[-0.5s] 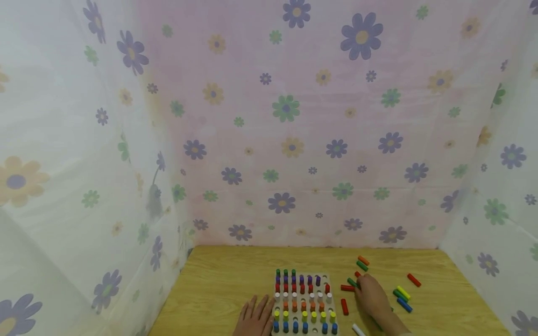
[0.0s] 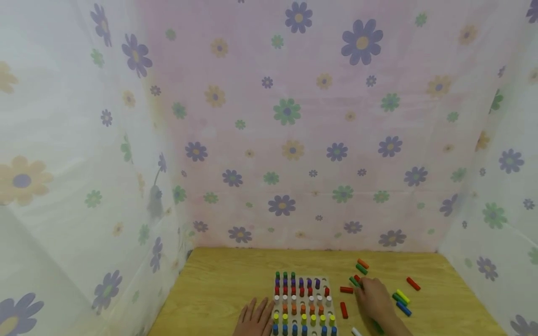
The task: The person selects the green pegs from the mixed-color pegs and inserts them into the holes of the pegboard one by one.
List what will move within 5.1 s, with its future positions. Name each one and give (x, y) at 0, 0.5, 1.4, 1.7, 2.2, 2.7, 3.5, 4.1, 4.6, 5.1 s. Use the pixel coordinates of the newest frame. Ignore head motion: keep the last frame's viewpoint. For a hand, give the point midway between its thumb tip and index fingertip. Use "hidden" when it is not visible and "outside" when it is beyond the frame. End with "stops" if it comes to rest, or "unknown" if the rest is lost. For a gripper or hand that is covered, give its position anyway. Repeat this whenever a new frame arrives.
green peg: (355, 282) (356, 280) (348, 281) (343, 281) (330, 278) (317, 277) (304, 274) stops
right hand: (352, 292) (351, 285) (344, 281) (339, 280) (325, 278) (312, 275) (298, 272) stops

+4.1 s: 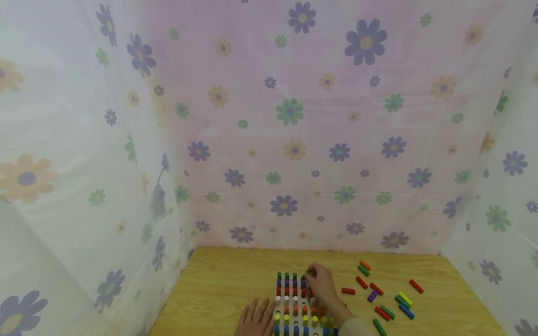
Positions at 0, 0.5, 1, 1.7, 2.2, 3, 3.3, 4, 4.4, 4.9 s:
left hand: (271, 313) outside (271, 314) (272, 314) (274, 327) (274, 329) (274, 334) (275, 328) (274, 321) (275, 327)
right hand: (300, 273) (298, 276) (298, 276) (296, 275) (298, 274) (325, 274) (345, 270) (361, 273) stops

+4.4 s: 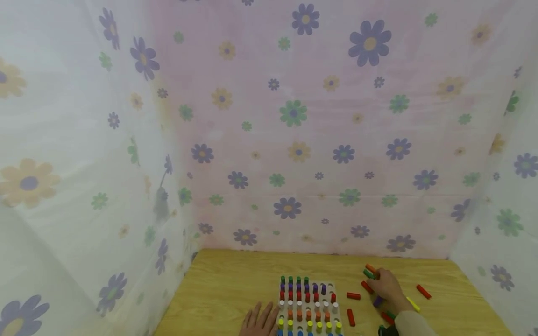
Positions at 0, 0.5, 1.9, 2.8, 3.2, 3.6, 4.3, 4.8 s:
green peg: (368, 274) (368, 274) (369, 273) (355, 276) (345, 279) (337, 282) (326, 282) (319, 279)
left hand: (278, 326) (279, 332) outside (279, 334) (278, 333) (279, 332) (277, 323) (277, 326)
right hand: (365, 281) (365, 281) (365, 280) (351, 278) (340, 279) (332, 281) (319, 281) (312, 277)

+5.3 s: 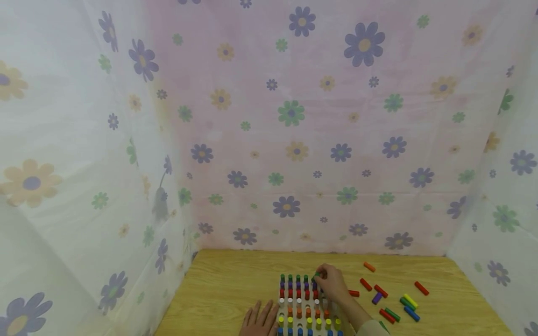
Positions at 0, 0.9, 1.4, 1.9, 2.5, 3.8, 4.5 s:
left hand: (275, 316) (278, 332) (277, 322) (276, 319) (276, 318) outside (278, 323)
right hand: (309, 276) (309, 277) (308, 277) (309, 276) (307, 276) (401, 302) (406, 309)

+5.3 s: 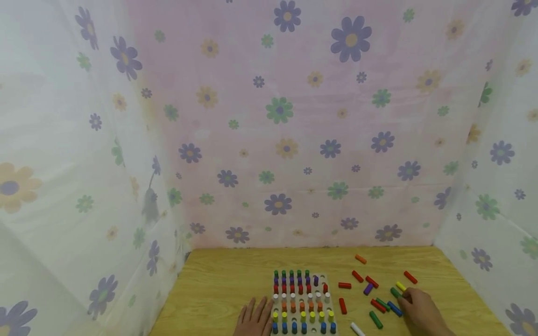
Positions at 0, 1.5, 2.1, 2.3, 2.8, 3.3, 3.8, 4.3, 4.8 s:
green peg: (396, 294) (343, 284) (326, 274) (321, 272) (317, 272) stops
left hand: (273, 335) (272, 322) (272, 332) outside (272, 325) (272, 333) (269, 310) (273, 330) (271, 315)
right hand: (394, 302) (336, 284) (319, 274) (314, 272) (311, 272) (309, 271) (309, 271) (336, 283) (374, 299)

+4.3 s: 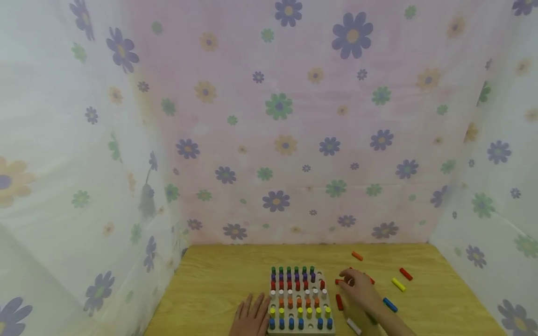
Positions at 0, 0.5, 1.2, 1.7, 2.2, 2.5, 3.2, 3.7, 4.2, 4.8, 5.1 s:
green peg: hidden (378, 299) (378, 300) (378, 300) (380, 294) (369, 288) (337, 280) (328, 274) (322, 271) stops
left hand: (270, 326) (268, 312) (270, 331) (270, 330) (267, 308) (268, 312) outside (270, 334) stops
right hand: (333, 280) (370, 296) (374, 309) (373, 310) (374, 304) (362, 296) (333, 284) (322, 274) (316, 271) stops

